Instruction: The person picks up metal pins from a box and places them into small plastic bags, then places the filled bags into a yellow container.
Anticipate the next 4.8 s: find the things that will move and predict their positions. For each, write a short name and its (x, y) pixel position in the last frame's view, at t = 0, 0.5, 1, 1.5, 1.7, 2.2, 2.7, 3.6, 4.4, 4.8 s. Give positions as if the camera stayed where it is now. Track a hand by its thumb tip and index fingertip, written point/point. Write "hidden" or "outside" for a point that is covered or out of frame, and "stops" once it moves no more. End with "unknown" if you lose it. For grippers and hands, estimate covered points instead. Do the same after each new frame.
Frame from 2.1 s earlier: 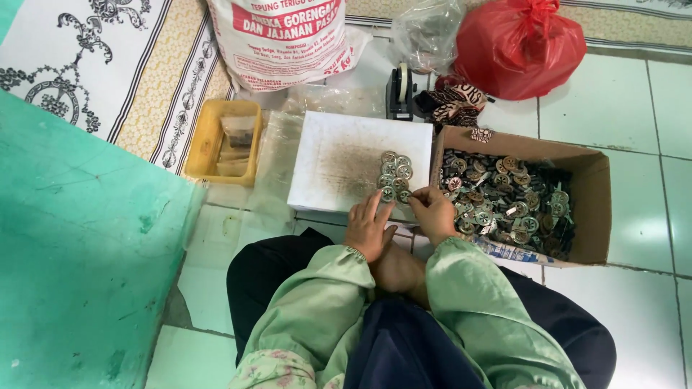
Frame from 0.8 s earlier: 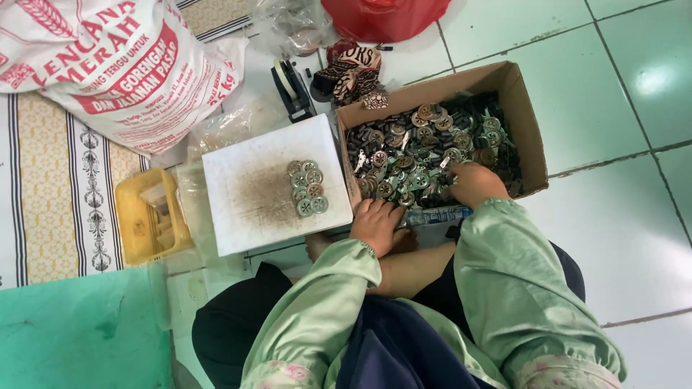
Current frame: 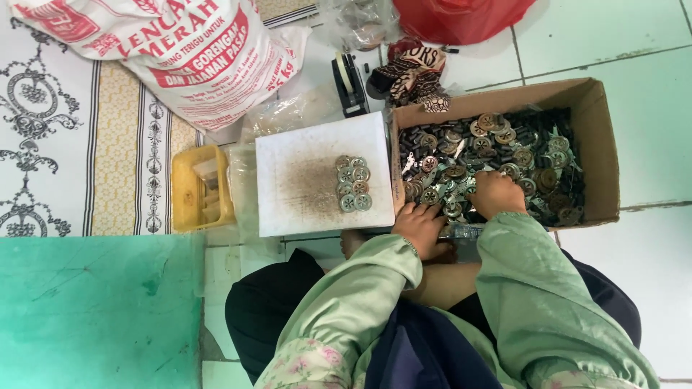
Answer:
small clear plastic bag: hidden hidden hidden hidden hidden hidden hidden (268, 178) (294, 210) (326, 245)
round metal pin: hidden (476, 185) (390, 190) (392, 182) (368, 190) (382, 189) stops
left hand: (446, 247)/(444, 219) (436, 228)/(438, 200) (370, 210)/(362, 186) (366, 212)/(358, 188) (352, 229)/(347, 206) (278, 213)/(278, 205) (244, 207)/(243, 202) (238, 206)/(249, 200) (280, 211)/(310, 201) (274, 236)/(282, 228)
right hand: (474, 196)/(484, 182) (457, 191)/(461, 183) (379, 187)/(382, 180) (374, 186)/(381, 174) (344, 204)/(337, 196) (271, 213)/(257, 208) (254, 184)/(251, 169) (271, 183)/(279, 178) (291, 212)/(290, 213) (376, 273)/(376, 264)

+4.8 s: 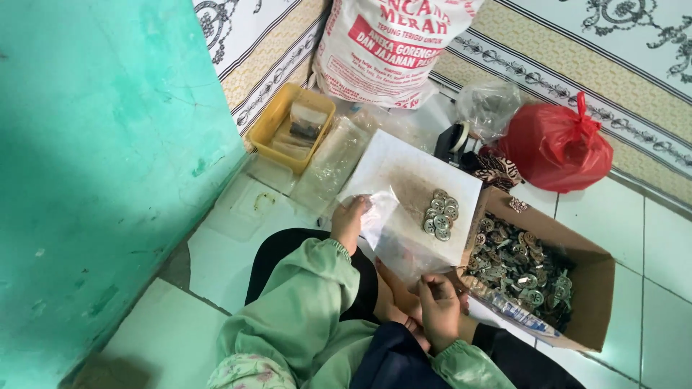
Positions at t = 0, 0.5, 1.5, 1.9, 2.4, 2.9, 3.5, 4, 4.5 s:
small clear plastic bag: (398, 238) (467, 296) (472, 290) (470, 275) (471, 260) (449, 255) (452, 246) (450, 243) (454, 238)
round metal pin: (442, 227) (442, 227) (442, 227) (442, 227) (442, 227) (442, 227) (443, 228) (466, 229) (485, 223)
left hand: (361, 201)/(370, 199) (459, 290)/(463, 280) (470, 292)/(464, 279) (470, 271)/(466, 272) (468, 277)/(479, 262) (427, 248)/(441, 245) (438, 253)/(453, 239) (440, 244)/(457, 234) (442, 240)/(458, 228)
right hand: (421, 285)/(424, 279) (499, 300)/(514, 268) (502, 291)/(507, 288) (488, 276)/(496, 266) (458, 283)/(464, 268) (444, 286)/(448, 274) (441, 226)/(451, 218) (472, 222)/(480, 211) (487, 224)/(488, 223)

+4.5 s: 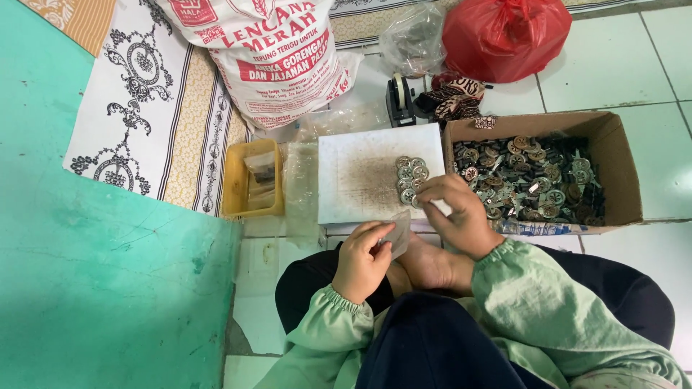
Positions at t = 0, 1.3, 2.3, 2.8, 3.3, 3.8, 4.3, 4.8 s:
small clear plastic bag: (397, 234) (392, 236) (404, 246) (396, 234) (409, 231) (411, 244) (403, 230) (408, 221)
round metal pin: (408, 196) (408, 196) (410, 197) (400, 211) hidden hidden hidden hidden
round copper-toned metal pin: (418, 183) (418, 183) (418, 183) (418, 183) (418, 183) (425, 177) (409, 202) hidden
left hand: (388, 242)/(394, 224) (377, 240)/(386, 221) (389, 247)/(403, 229) (380, 232)/(393, 215) (388, 227)/(405, 210) (392, 247)/(405, 227) (388, 231)/(399, 213) (388, 226)/(401, 206)
right hand: (421, 201)/(418, 202) (420, 204)/(414, 197) (409, 206)/(416, 194) (410, 207)/(407, 208) (437, 176)/(436, 172) (424, 185)/(435, 178) (417, 203)/(415, 200) (427, 182)/(426, 176)

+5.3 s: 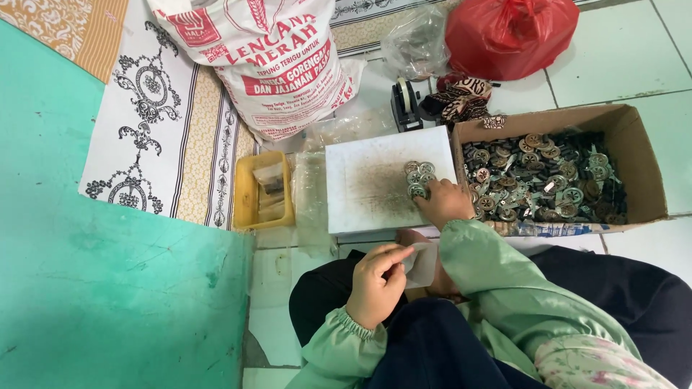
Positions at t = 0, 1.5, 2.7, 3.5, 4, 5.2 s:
small clear plastic bag: (419, 265) (391, 219) (405, 205) (397, 206) (397, 208) (396, 214)
round metal pin: (428, 178) hidden (421, 164) hidden hidden hidden
round metal pin: (416, 191) (416, 191) (416, 191) (423, 186) (423, 188) (390, 198)
left hand: (400, 269)/(412, 250) (371, 210)/(386, 196) (371, 203)/(384, 182) (372, 202)/(382, 180) (372, 209)/(384, 186) (378, 203)/(391, 182)
right hand: (419, 200)/(432, 189) (407, 221)/(408, 215) (432, 170)/(433, 163) (418, 191)/(429, 186) (423, 195)/(428, 189) (400, 197)/(395, 191)

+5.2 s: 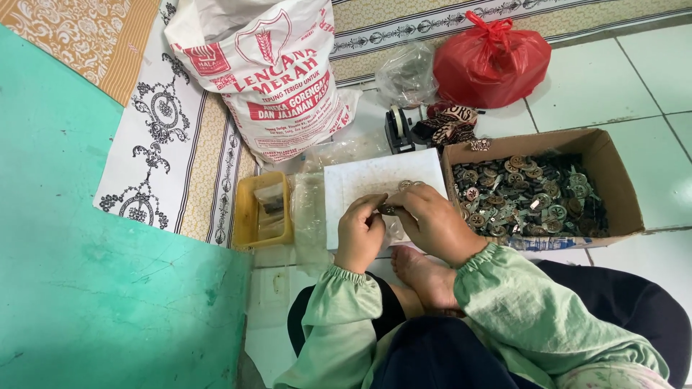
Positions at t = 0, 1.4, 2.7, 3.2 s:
round metal pin: (411, 195) (411, 195) (410, 174) (418, 173)
right hand: (396, 207)/(392, 201) (423, 177)/(425, 172) (421, 178)/(423, 172) (414, 174)/(410, 170)

